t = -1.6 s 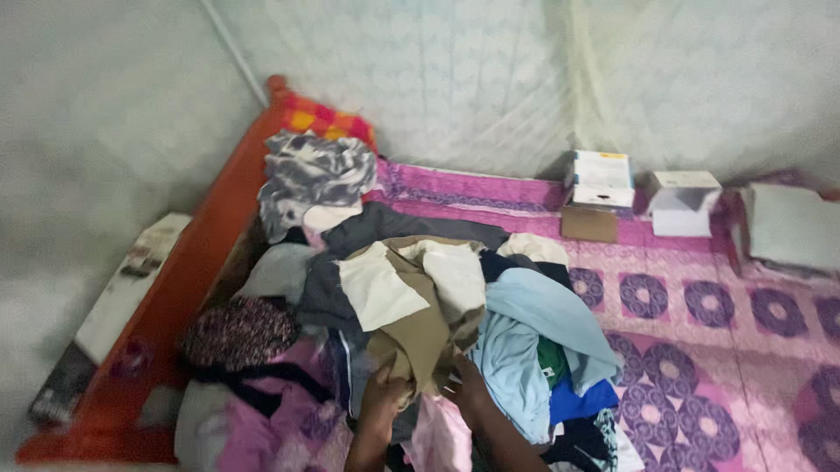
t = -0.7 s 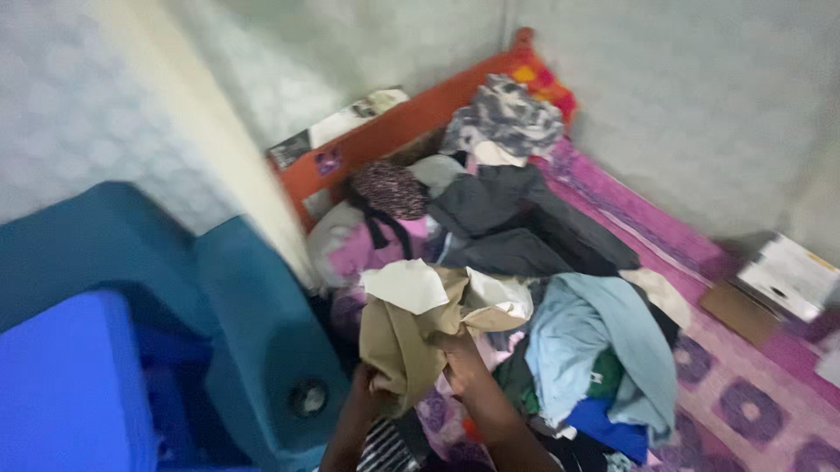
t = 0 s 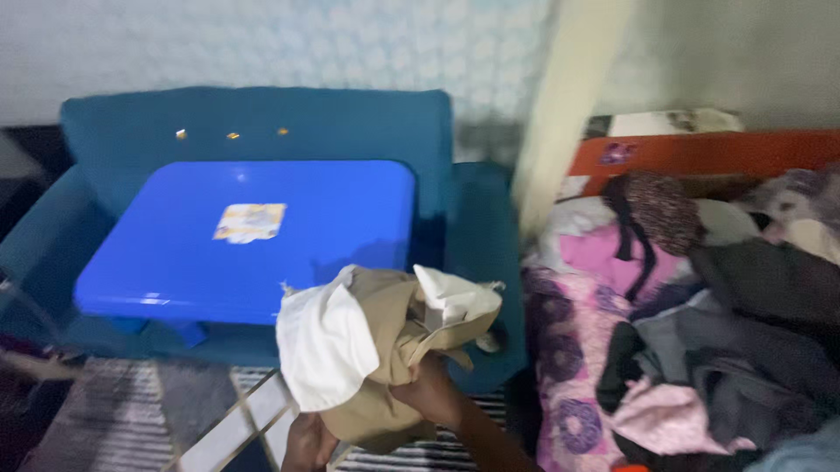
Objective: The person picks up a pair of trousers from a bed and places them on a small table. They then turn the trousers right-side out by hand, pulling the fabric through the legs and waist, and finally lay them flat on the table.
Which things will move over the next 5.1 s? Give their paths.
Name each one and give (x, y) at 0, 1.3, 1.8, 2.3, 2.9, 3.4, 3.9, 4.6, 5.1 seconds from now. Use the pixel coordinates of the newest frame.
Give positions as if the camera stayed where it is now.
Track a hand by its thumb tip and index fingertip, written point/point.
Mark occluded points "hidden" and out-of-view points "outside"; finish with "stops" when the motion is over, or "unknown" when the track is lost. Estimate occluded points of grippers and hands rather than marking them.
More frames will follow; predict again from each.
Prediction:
khaki trousers with white pockets: (378, 347) (213, 238) (193, 178) (203, 225) (224, 234) (213, 235) (212, 251) (197, 254) (180, 244)
left hand: (307, 402)/(335, 375) (141, 277)/(143, 263) (53, 204)/(56, 197) (185, 226)/(165, 212) (199, 247)/(181, 225) (245, 211)/(240, 204) (261, 257)/(261, 251) (236, 235)/(231, 223) (227, 222)/(227, 218)
right hand: (388, 388)/(386, 352) (293, 181)/(266, 178) (314, 143)/(293, 126) (322, 200)/(316, 207) (350, 223)/(371, 223) (277, 271)/(280, 242) (268, 236)/(285, 226) (295, 246)/(301, 236) (258, 236)/(258, 223)

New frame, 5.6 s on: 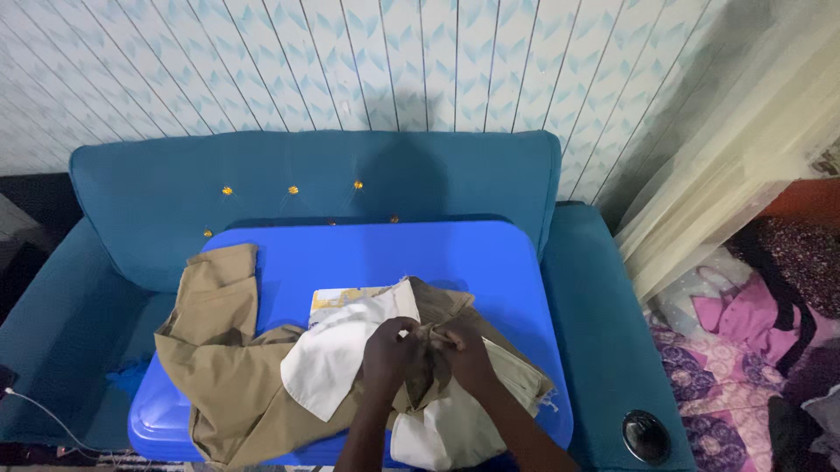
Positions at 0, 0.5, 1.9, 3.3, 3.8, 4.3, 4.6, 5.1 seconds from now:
khaki trousers with white pockets: (357, 370) (355, 370) (356, 373) (370, 359) (369, 352) (381, 337) (409, 333) (432, 326)
left hand: (418, 334)/(415, 327) (429, 340)/(425, 331) (417, 331)/(417, 336) (333, 337)/(341, 342) (418, 364)/(390, 363) (380, 341)/(378, 319) (390, 328)/(396, 317) (465, 335)/(477, 319)
right hand: (437, 344)/(437, 334) (447, 347)/(445, 339) (422, 350)/(434, 343) (444, 371)/(434, 348) (443, 407)/(436, 390) (431, 396)/(432, 377) (454, 331)/(448, 328) (459, 302)/(453, 289)

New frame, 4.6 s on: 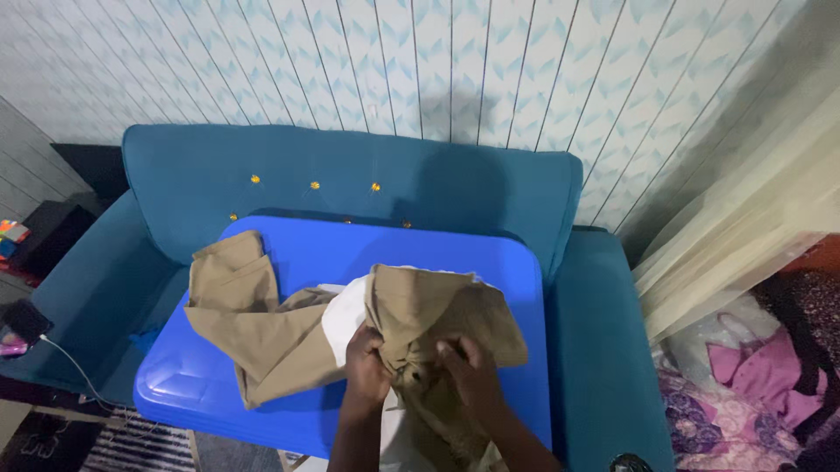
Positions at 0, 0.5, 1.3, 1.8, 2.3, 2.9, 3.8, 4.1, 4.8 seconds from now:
khaki trousers with white pockets: (398, 344) (420, 340) (435, 337) (443, 334) (458, 356) (471, 373) (465, 379) (472, 383) (480, 366)
left hand: (380, 337)/(387, 327) (451, 354)/(467, 339) (391, 303)/(374, 294) (477, 357)/(450, 346) (427, 370)/(436, 363) (388, 371)/(399, 382) (383, 378)/(386, 392) (424, 365)/(405, 386) (448, 380)/(434, 384)
right hand: (442, 348)/(437, 344) (451, 319)/(447, 305) (490, 307)/(479, 293) (484, 305)/(475, 295) (463, 297)/(464, 241) (512, 308)/(509, 291) (513, 321)/(492, 312) (496, 325)/(487, 322) (513, 299)/(507, 284)

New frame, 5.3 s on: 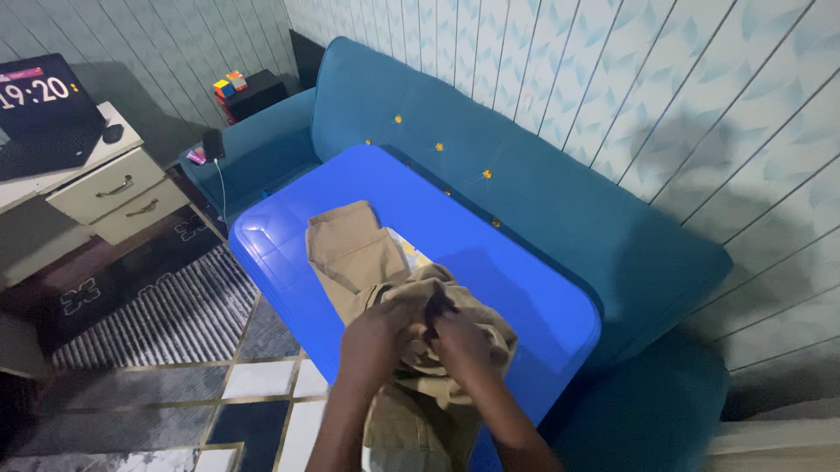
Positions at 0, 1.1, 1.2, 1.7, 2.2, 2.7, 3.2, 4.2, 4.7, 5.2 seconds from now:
khaki trousers with white pockets: (413, 347) (398, 348) (396, 353) (388, 352) (402, 353) (394, 372) (397, 373) (397, 367) (400, 367) (402, 376)
left hand: (415, 329)/(414, 315) (347, 291)/(344, 291) (358, 297)/(358, 296) (352, 321)/(339, 302) (399, 346)/(383, 328) (392, 348)/(364, 348) (383, 366)/(367, 363) (378, 336)/(372, 317) (370, 310)/(364, 304) (386, 304)/(376, 295)
right hand: (429, 337)/(433, 325) (447, 308)/(462, 295) (430, 317)/(440, 295) (404, 310)/(412, 310) (453, 285)/(452, 288) (411, 323)/(415, 315) (420, 324)/(421, 314) (405, 323)/(419, 320) (418, 332)/(426, 320) (392, 348)/(403, 332)

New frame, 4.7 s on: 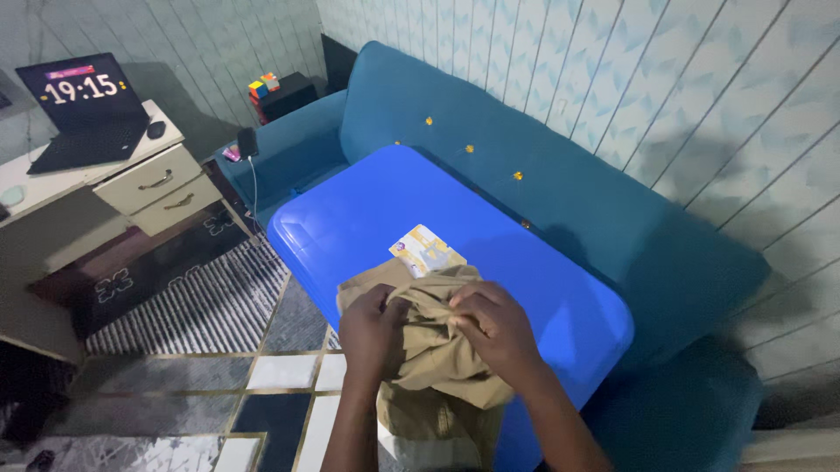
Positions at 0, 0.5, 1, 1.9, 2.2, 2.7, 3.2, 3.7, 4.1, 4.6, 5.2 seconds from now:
khaki trousers with white pockets: (433, 357) (433, 366) (430, 342) (433, 363) (438, 358) (428, 354) (437, 359) (446, 360) (436, 357) (444, 361) (461, 352)
left hand: (403, 301)/(396, 296) (419, 296)/(408, 287) (386, 289)/(377, 281) (412, 331)/(411, 322) (416, 315)/(413, 307) (369, 280)/(362, 281) (409, 291)/(412, 280) (427, 318)/(424, 305) (414, 324)/(408, 306) (428, 346)/(422, 331) (420, 312)/(413, 299)
right hand: (452, 323)/(460, 311) (425, 338)/(434, 324) (421, 371)/(425, 366) (444, 327)/(441, 322) (459, 294)/(462, 286) (474, 288)/(468, 275) (464, 285)/(460, 286) (477, 281)/(476, 291) (466, 307)/(462, 292) (459, 293)/(442, 277) (477, 293)/(471, 273)

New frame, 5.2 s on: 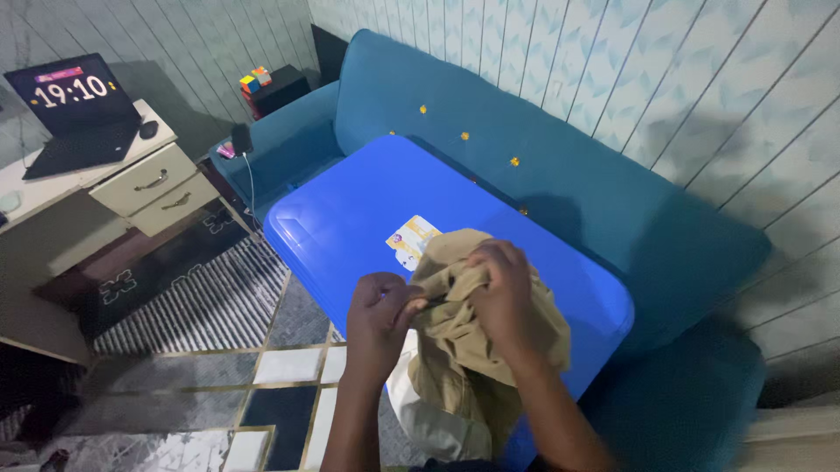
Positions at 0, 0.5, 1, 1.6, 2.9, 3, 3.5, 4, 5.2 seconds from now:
left hand: (423, 304)/(416, 291) (420, 291)/(418, 279) (388, 282)/(387, 271) (431, 319)/(424, 301) (425, 310)/(428, 298) (426, 304)/(427, 295) (420, 312)/(424, 288) (412, 291)/(403, 292) (428, 299)/(426, 285)
right hand: (481, 284)/(475, 263) (467, 293)/(461, 275) (469, 301)/(465, 288) (455, 291)/(441, 278) (463, 278)/(456, 263) (459, 285)/(446, 274) (455, 295)/(439, 288) (445, 305)/(435, 300) (448, 278)/(439, 274)

